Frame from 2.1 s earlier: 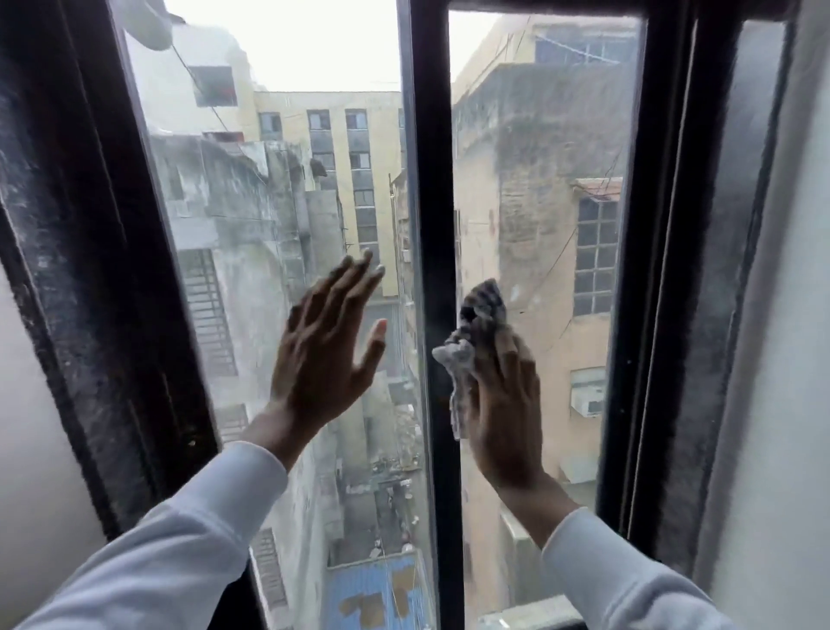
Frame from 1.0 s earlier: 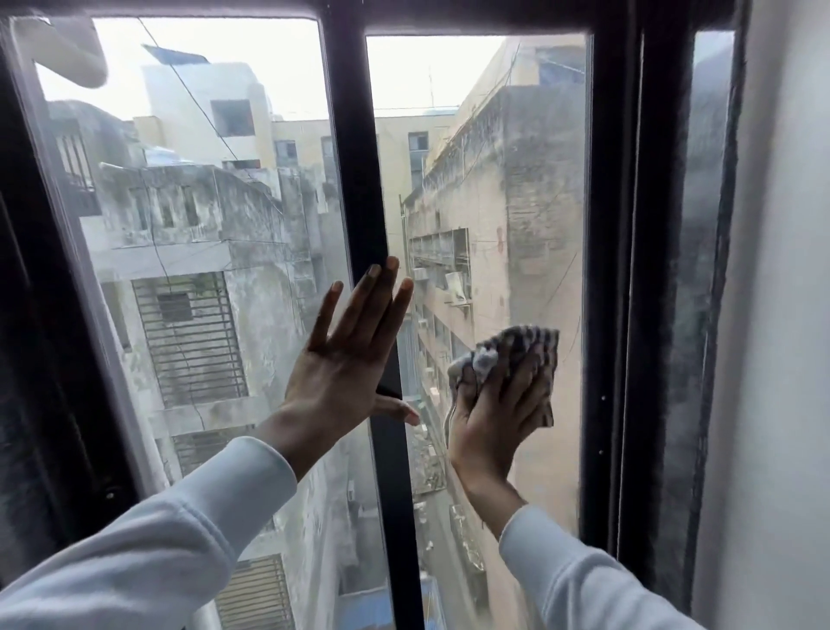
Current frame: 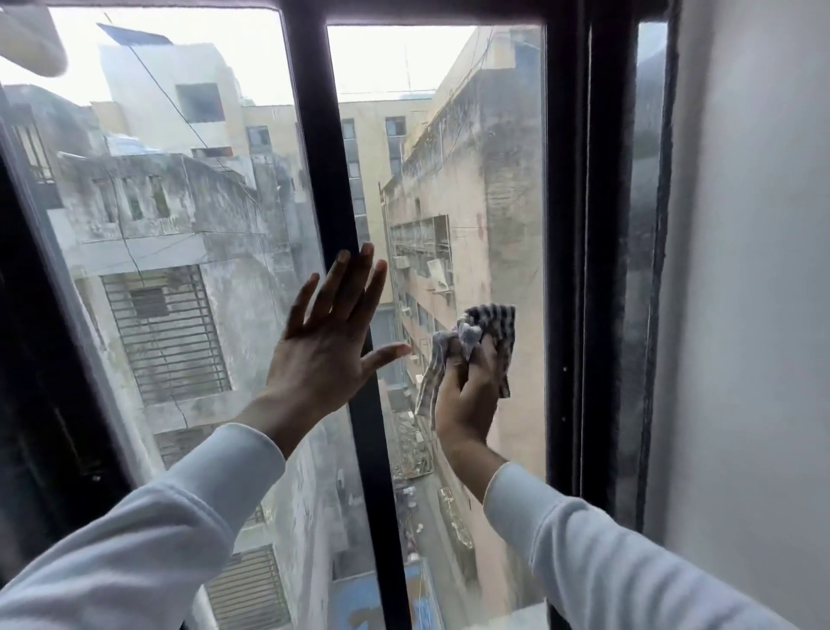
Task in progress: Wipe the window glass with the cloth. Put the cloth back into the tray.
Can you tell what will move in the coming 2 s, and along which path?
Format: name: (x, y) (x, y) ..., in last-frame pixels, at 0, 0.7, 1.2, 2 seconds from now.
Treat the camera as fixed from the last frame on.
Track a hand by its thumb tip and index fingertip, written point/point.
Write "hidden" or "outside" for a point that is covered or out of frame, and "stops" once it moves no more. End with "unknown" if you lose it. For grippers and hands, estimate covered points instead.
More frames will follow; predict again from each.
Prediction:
blue and white checkered cloth: (475, 344) (449, 380) outside outside
left hand: (410, 347)/(377, 257) (362, 281)/(354, 310) outside outside
right hand: (454, 348)/(459, 338) (521, 350)/(490, 343) outside outside

